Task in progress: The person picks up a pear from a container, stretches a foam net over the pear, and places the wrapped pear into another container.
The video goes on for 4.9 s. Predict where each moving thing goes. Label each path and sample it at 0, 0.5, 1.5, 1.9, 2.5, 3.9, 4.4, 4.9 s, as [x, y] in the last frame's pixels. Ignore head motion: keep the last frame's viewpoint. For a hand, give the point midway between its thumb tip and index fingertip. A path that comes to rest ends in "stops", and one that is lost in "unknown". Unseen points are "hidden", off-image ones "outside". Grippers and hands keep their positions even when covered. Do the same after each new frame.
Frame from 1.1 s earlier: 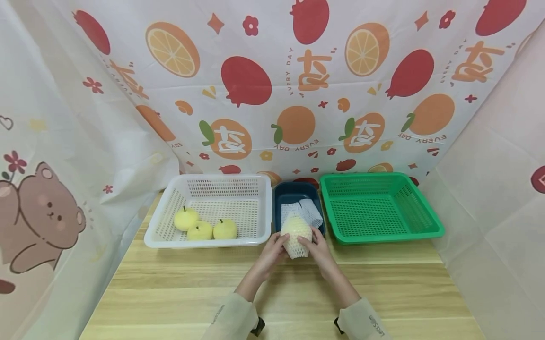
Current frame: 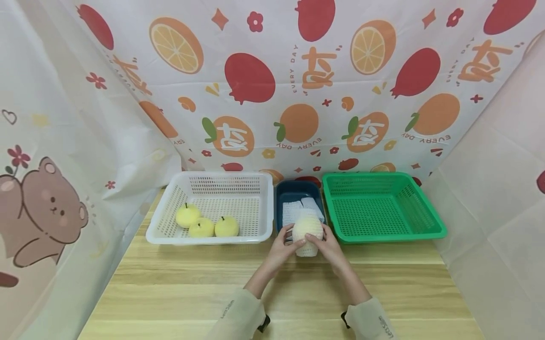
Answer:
pear wrapped in white foam net: [307, 233] [314, 234] [348, 212] [363, 206] [353, 211] [348, 220] stops
left hand: [284, 232] [289, 234] [294, 236] [306, 240] [319, 239] [326, 236] stops
right hand: [298, 228] [303, 230] [339, 210] [352, 204] [342, 211] [337, 221] stops

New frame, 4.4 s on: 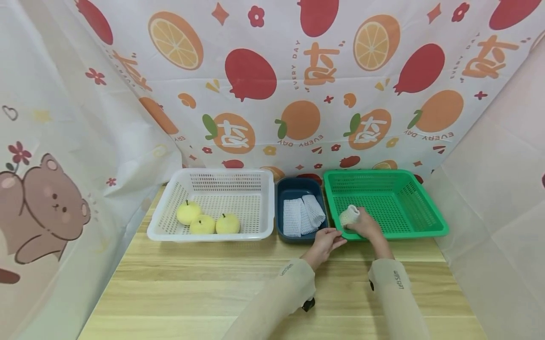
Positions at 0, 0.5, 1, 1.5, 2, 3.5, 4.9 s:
left hand: [327, 232] [326, 232] [320, 231] [320, 231] [320, 231] [211, 209] [219, 221]
right hand: [338, 218] [337, 218] [333, 219] [332, 219] [332, 213] [261, 227] [254, 229]

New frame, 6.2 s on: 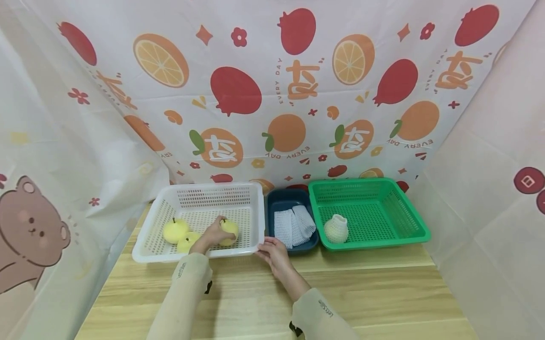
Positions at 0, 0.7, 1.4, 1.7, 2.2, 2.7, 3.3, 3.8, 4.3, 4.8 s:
yellow pear: [227, 232] [230, 221] [240, 217] [246, 220] [262, 227] [274, 232] [284, 243] [289, 249] [290, 258] [291, 264]
left hand: [216, 229] [217, 218] [226, 216] [232, 219] [246, 225] [255, 231] [268, 241] [272, 248] [273, 259] [274, 264]
right hand: [245, 243] [245, 243] [246, 243] [255, 230] [254, 222] [267, 226] [278, 237] [279, 246] [278, 255] [278, 263]

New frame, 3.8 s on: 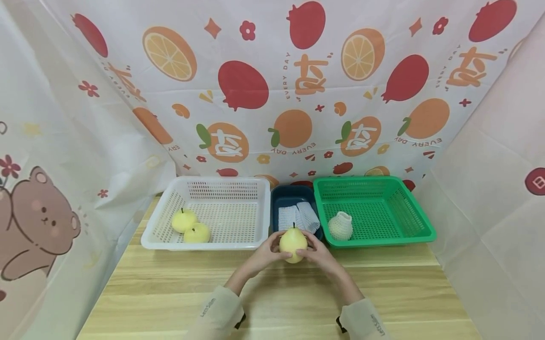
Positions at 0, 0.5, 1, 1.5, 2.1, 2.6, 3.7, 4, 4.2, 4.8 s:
yellow pear: [293, 245] [294, 254] [294, 260] [296, 266] [299, 270] stops
left hand: [276, 243] [276, 254] [278, 259] [280, 268] [283, 273] [282, 274] [281, 274] [280, 273] [277, 271] [260, 247]
right hand: [283, 241] [281, 250] [282, 258] [283, 266] [283, 272] stops

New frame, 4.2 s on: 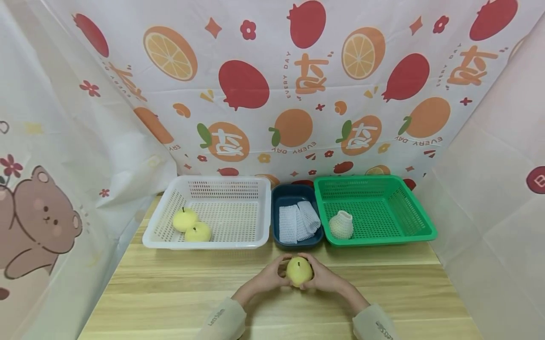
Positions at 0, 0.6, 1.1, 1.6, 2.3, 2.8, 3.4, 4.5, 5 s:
white foam net: [309, 215] [309, 215] [309, 215] [309, 215] [309, 215] [307, 213] [300, 216] [298, 211] [294, 220]
left hand: [278, 270] [261, 246] [259, 235] [259, 235] [260, 234] [260, 234] [260, 233] [261, 232] [259, 237]
right hand: [284, 271] [285, 271] [287, 269] [298, 258] [284, 227] [290, 232] [287, 226] [297, 216] [293, 224]

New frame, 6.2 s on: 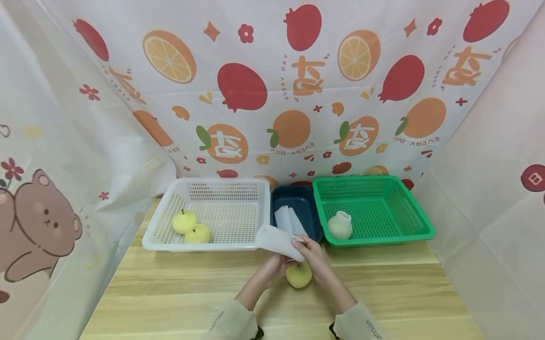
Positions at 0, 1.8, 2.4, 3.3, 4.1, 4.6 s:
white foam net: [280, 242] [305, 251] [304, 249] [299, 258] [299, 269] [299, 268]
left hand: [277, 241] [283, 252] [282, 248] [278, 249] [275, 260] [272, 261]

